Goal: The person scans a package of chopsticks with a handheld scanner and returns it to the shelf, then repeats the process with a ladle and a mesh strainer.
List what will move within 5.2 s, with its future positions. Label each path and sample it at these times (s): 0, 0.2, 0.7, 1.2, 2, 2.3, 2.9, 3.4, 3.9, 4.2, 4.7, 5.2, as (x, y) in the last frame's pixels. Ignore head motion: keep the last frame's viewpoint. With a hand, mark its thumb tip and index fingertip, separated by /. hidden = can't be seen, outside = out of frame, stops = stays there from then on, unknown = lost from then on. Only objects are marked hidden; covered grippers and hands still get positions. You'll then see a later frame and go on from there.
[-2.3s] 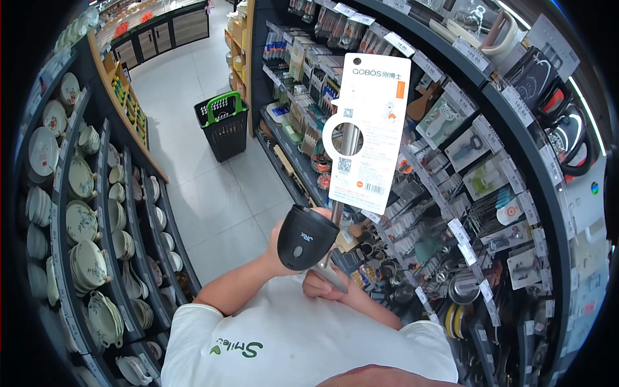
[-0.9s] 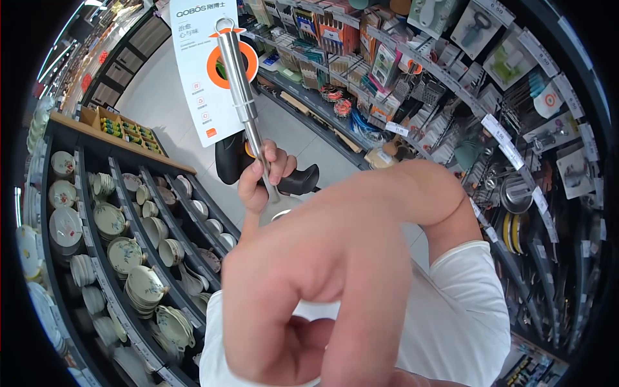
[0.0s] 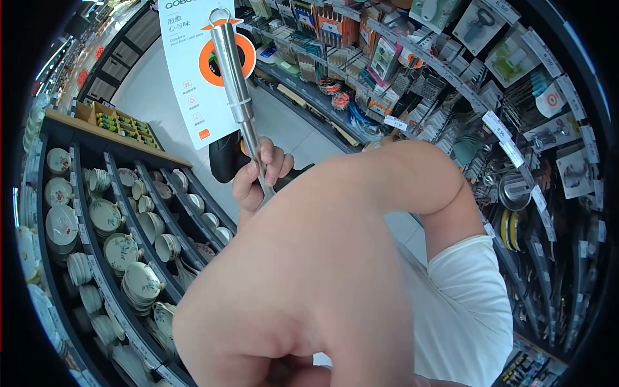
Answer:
black handheld barcode scanner: (228, 159) (230, 159) (244, 130) (318, 142) (373, 185) (380, 193) (336, 240) (342, 239) (337, 242) (337, 242) (338, 243) (333, 247)
rounded steel spatula with white and orange card: (246, 126) (248, 129) (265, 119) (353, 124) (396, 183) (408, 192) (410, 190) (410, 177) (411, 174) (410, 172) (411, 164) (415, 156)
left hand: (247, 159)/(263, 155) (251, 167)/(267, 161) (263, 130)/(264, 123) (339, 159)/(341, 150) (383, 200)/(387, 198) (394, 205)/(389, 198) (339, 246)/(332, 243) (347, 245)/(341, 243) (342, 247)/(335, 247) (343, 248)/(335, 247) (343, 249)/(337, 248) (339, 253)/(332, 252)
right hand: (329, 386)/(333, 323) (305, 358)/(311, 306) (346, 201)/(337, 205) (371, 167)/(371, 148) (401, 180)/(396, 177) (415, 187)/(410, 186) (409, 189)/(408, 189) (412, 175)/(411, 176) (412, 170)/(411, 173) (411, 169)/(410, 172) (413, 161)/(412, 163) (416, 152)/(416, 154)

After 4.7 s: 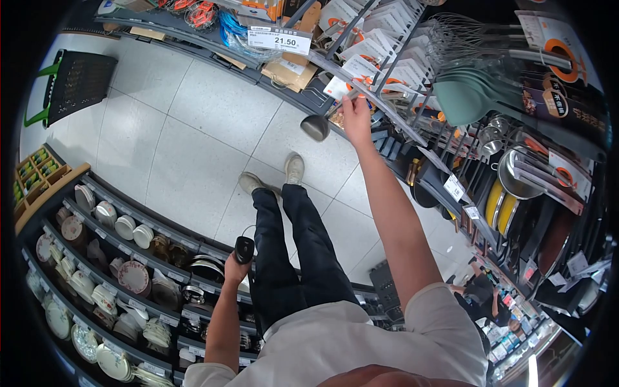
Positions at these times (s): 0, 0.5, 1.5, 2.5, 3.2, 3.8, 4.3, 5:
black handheld barcode scanner: (244, 250) (240, 255) (244, 248) (241, 253) (211, 256) (150, 363) outside outside
rounded steel spatula with white and orange card: (339, 103) (349, 82) hidden hidden hidden hidden hidden hidden
flat steel spatula with white and orange card: hidden hidden hidden (378, 106) (324, 188) (192, 386) hidden hidden
left hand: (253, 259)/(245, 256) (250, 263)/(242, 261) (253, 258)/(245, 257) (252, 262)/(244, 260) (225, 264)/(223, 266) (169, 379)/(166, 352) outside outside
right hand: (343, 98)/(343, 100) (350, 76)/(350, 78) (366, 104)/(380, 93) (374, 102)/(382, 99) (336, 175)/(332, 175) outside/(166, 372) unknown

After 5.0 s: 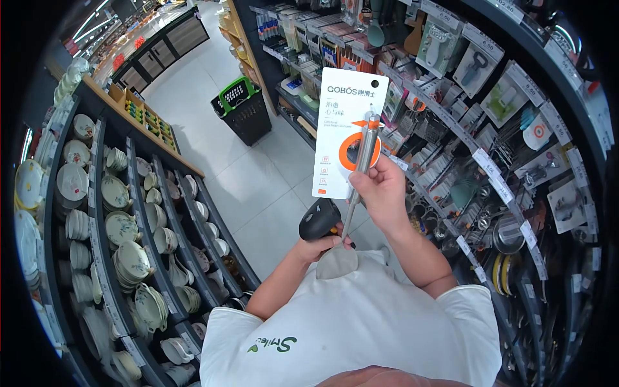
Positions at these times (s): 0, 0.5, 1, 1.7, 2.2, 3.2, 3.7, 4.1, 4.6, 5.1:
black handheld barcode scanner: (320, 221) (366, 206) (390, 204) (379, 214) (449, 199) (370, 193) (382, 212) (385, 216) (383, 216) (401, 221)
flat steel spatula with white and orange card: (358, 187) (418, 174) (422, 160) (440, 147) (454, 150) (467, 148) (463, 153) (464, 160) stops
left hand: (337, 240)/(342, 227) (387, 224)/(385, 211) (410, 212)/(405, 202) (403, 214)/(399, 200) (465, 219)/(462, 200) (393, 205)/(385, 188) (401, 229)/(399, 213) (406, 231)/(400, 218) (399, 230)/(398, 216) (415, 233)/(416, 224)
right hand: (350, 175)/(349, 156) (428, 155)/(410, 149) (428, 156)/(414, 152) (445, 149)/(429, 146) (461, 148)/(441, 143) (471, 150)/(458, 141) (469, 154)/(457, 148) (471, 162)/(456, 159) (468, 165)/(452, 164) (466, 164)/(453, 162)

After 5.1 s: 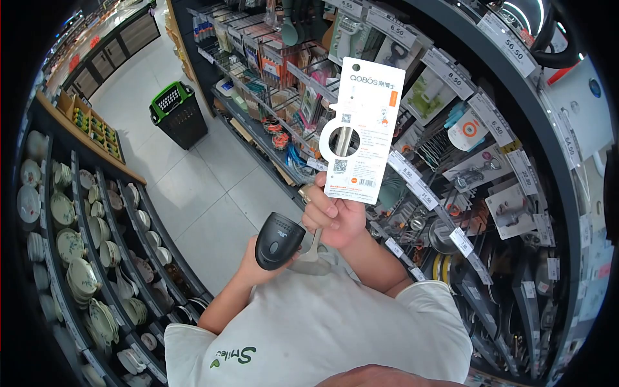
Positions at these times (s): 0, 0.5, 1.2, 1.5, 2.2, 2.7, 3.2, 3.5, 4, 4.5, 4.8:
black handheld barcode scanner: (279, 241) (280, 252) (283, 260) (283, 260) (283, 262) (282, 262) (283, 263) (278, 258) (253, 248) (236, 231) (204, 218)
flat steel spatula with white and orange card: (335, 179) (327, 178) (328, 184) (330, 185) (328, 186) (328, 187) (329, 186) (327, 178) (317, 169) (298, 170) (276, 160)
left hand: (296, 254)/(295, 244) (291, 264)/(291, 255) (290, 272)/(290, 258) (290, 272)/(290, 259) (290, 274)/(290, 261) (288, 274)/(289, 263) (289, 273)/(289, 261) (287, 269)/(290, 259) (278, 261)/(277, 254) (259, 248)/(258, 232) (230, 227)/(227, 203)
right hand: (345, 179)/(319, 180) (334, 179)/(312, 180) (334, 187)/(312, 190) (336, 188)/(314, 190) (336, 191)/(313, 193) (333, 190)/(312, 192) (336, 189)/(314, 191) (334, 181)/(315, 178) (323, 169)/(293, 164) (294, 180)/(277, 186) (267, 177)/(259, 186)

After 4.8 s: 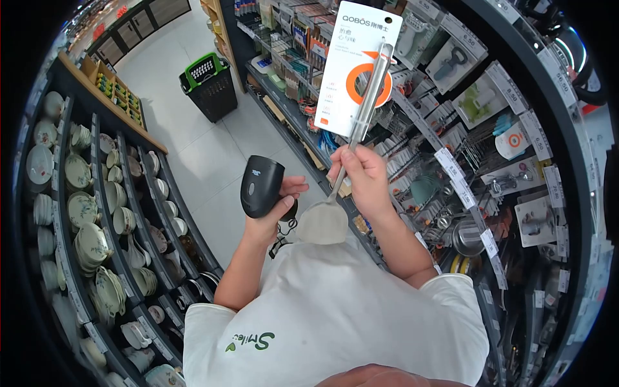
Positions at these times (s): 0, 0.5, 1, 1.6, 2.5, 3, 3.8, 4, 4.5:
black handheld barcode scanner: (262, 188) (215, 152) (219, 158) (309, 212) (301, 260) (284, 280) (288, 275) stops
flat steel spatula with white and orange card: (356, 137) (292, 160) (291, 169) (370, 218) (365, 233) (377, 229) (379, 222) (382, 213) (391, 201)
left hand: (292, 200)/(291, 175) (253, 159)/(243, 138) (257, 167)/(250, 150) (338, 219)/(333, 211) (306, 266)/(301, 264) (289, 290)/(284, 289) (293, 284)/(289, 284) stops
right hand: (346, 153)/(333, 161) (289, 184)/(283, 192) (291, 187)/(293, 168) (367, 227)/(358, 220) (364, 236)/(361, 238) (378, 228)/(374, 230) (382, 219)/(377, 220) (385, 211)/(382, 211) (388, 199)/(386, 201)

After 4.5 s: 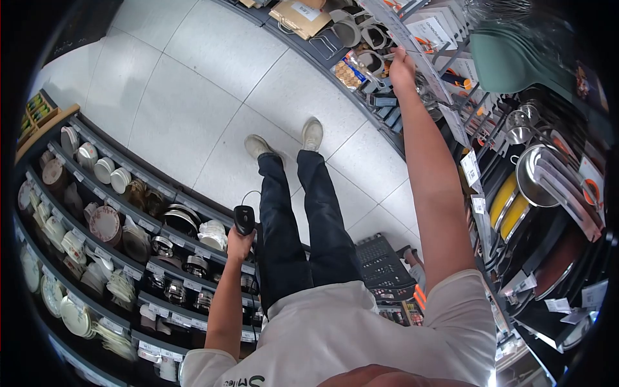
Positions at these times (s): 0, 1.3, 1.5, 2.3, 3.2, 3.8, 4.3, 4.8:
black handheld barcode scanner: (244, 220) (227, 245) (231, 252) (236, 272) (229, 280) (242, 288) (243, 299) (237, 282)
left hand: (254, 232)/(248, 230) (242, 258)/(237, 260) (244, 264)/(239, 268) (249, 282)/(243, 280) (244, 290)/(238, 290) (258, 295)/(252, 294) (258, 309)/(252, 307) (251, 298)/(241, 293)
right hand: (400, 46)/(394, 49) (436, 189)/(432, 180) (506, 166)/(508, 157) (542, 191)/(540, 182) (519, 180)/(517, 176) (510, 202)/(509, 195) (461, 210)/(462, 204) (432, 197)/(433, 190)

